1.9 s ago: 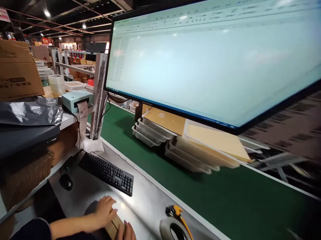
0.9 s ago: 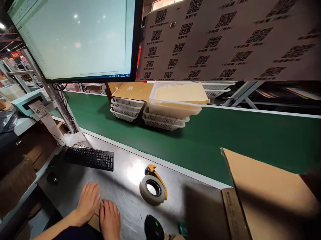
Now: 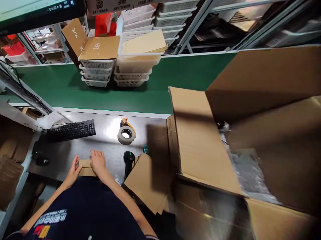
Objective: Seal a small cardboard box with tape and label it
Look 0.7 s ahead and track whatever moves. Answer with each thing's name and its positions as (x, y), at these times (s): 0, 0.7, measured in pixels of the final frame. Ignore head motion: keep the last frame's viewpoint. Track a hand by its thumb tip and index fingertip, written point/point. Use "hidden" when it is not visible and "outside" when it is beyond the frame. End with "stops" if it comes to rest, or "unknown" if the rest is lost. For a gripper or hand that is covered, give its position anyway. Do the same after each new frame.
small cardboard box: (87, 168) (93, 166)
left hand: (81, 162)/(78, 154) (86, 162)/(88, 156)
right hand: (92, 154)/(89, 153) (126, 128)/(127, 130)

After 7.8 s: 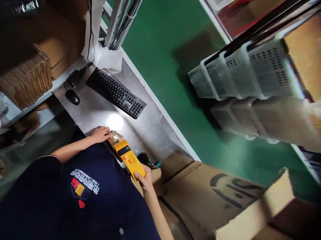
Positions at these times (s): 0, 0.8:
small cardboard box: (112, 142) (109, 135)
left hand: (111, 136)/(109, 135) (110, 142)/(118, 134)
right hand: (132, 171)/(131, 168) (129, 165)/(130, 164)

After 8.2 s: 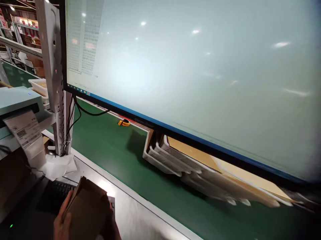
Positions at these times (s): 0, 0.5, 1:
small cardboard box: (88, 210) outside outside
left hand: (68, 209)/(72, 192) outside outside

